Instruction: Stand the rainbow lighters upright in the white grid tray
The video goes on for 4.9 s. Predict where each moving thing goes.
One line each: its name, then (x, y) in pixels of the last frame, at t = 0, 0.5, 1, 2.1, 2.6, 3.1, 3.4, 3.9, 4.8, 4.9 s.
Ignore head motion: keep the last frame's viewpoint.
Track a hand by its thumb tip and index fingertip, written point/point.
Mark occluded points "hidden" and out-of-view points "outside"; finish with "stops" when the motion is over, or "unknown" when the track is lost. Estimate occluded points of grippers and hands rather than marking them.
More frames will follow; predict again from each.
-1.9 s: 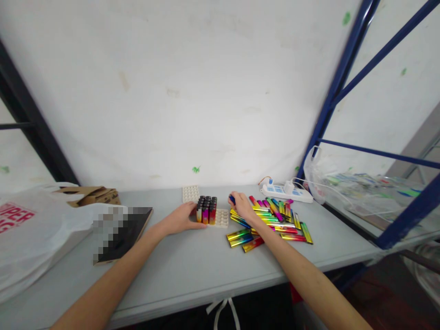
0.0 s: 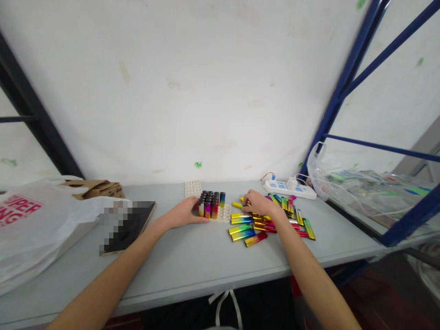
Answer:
green and gold lighter: (239, 205) (240, 188) (235, 191) (230, 194) (224, 201) stops
gold metallic lighter: hidden hidden hidden hidden hidden hidden (245, 209) (236, 196) stops
right hand: (243, 209)/(244, 205) (239, 184)/(241, 188) (230, 189)/(230, 195) (228, 191)/(228, 200) (222, 202)/(228, 207) (223, 205)/(228, 209) (239, 217)/(240, 214) (235, 194)/(237, 196) (226, 196)/(237, 204) (228, 196)/(239, 204)

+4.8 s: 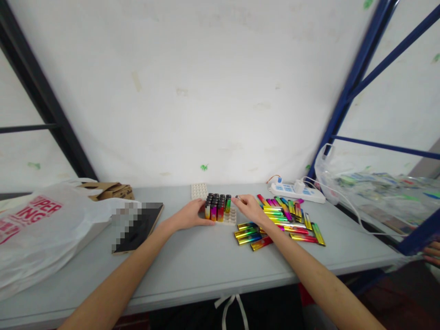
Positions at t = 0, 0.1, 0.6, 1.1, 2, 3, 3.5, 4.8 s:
gold metallic lighter: (238, 199) (239, 199) (235, 199) (230, 207) (228, 208) (228, 208) (228, 208) hidden
blue and gold lighter: (247, 225) (247, 225) (247, 225) (247, 225) (247, 225) (246, 196) (246, 197) (228, 212)
right hand: (232, 199)/(243, 207) (234, 199)/(245, 207) (232, 197)/(237, 205) (229, 202)/(236, 209) (236, 220)/(238, 220) (241, 191)/(243, 200) (239, 195)/(247, 204) (225, 211)/(235, 216)

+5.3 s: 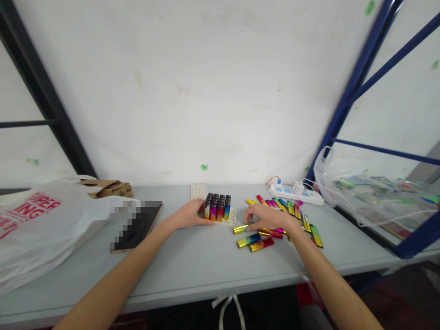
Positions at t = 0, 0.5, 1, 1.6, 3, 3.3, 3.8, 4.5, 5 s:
green and gold lighter: (244, 228) (245, 187) (243, 197) (238, 197) (226, 214) stops
red and gold lighter: (262, 202) (262, 202) (262, 202) (262, 202) (261, 198) (255, 196) (250, 191) (243, 200) (239, 199)
right hand: (248, 229)/(248, 225) (246, 179)/(243, 184) (234, 193)/(241, 204) (233, 196)/(234, 203) (258, 200)/(258, 198) (254, 200)/(252, 195) (247, 186)/(246, 192) (242, 189)/(241, 205) (236, 195)/(235, 196)

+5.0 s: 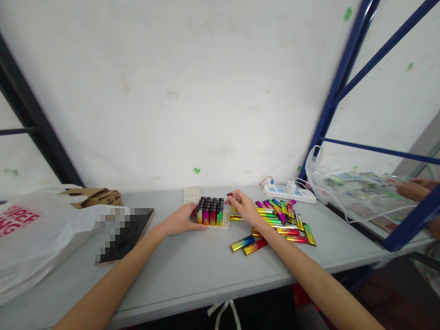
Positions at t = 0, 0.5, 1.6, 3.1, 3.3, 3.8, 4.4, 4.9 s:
silver and gold lighter: (238, 218) (238, 218) (242, 204) (228, 211) stops
magenta and gold lighter: (260, 205) (260, 205) (260, 205) (260, 205) (260, 205) (261, 202) (250, 190) (243, 198)
right hand: (229, 197)/(228, 198) (226, 205)/(225, 202) (239, 193)/(239, 201) (229, 207)/(232, 213) (226, 208)/(230, 210) (258, 204)/(257, 199) (246, 190)/(245, 187) (234, 195)/(243, 206)

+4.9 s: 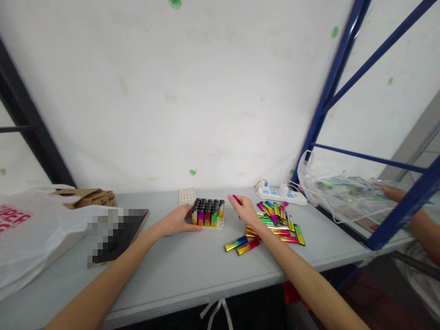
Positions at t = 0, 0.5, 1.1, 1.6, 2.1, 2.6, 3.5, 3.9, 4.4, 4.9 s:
magenta and gold lighter: (238, 201) (234, 204) (226, 211) (222, 215) stops
pink and gold lighter: (284, 204) (284, 204) (284, 204) (284, 204) (284, 204) (284, 204) (285, 204) (267, 189) (242, 201) (241, 205)
right hand: (229, 197)/(238, 208) (227, 201)/(233, 209) (225, 207)/(229, 212) (222, 214)/(223, 213) (249, 193)/(251, 196) (256, 202)/(259, 202) (286, 206)/(285, 201) (265, 191)/(264, 189) (238, 194)/(240, 203) (232, 202)/(242, 211)

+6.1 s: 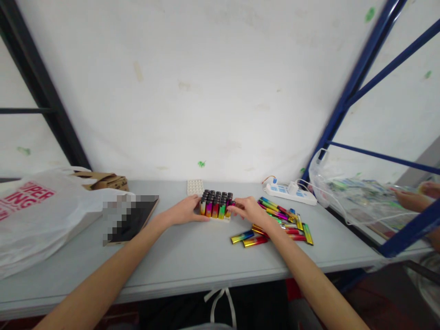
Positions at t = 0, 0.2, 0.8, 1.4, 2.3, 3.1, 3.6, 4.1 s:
blue and gold lighter: hidden hidden (248, 203) (246, 195) (247, 198) (237, 214) (231, 210) (228, 212)
right hand: (228, 209)/(234, 214) (230, 206)/(237, 213) (244, 208)/(247, 200) (243, 198)/(238, 187) (240, 196)/(246, 206) (232, 207)/(241, 215) (231, 210)/(235, 216) (237, 201)/(244, 212)

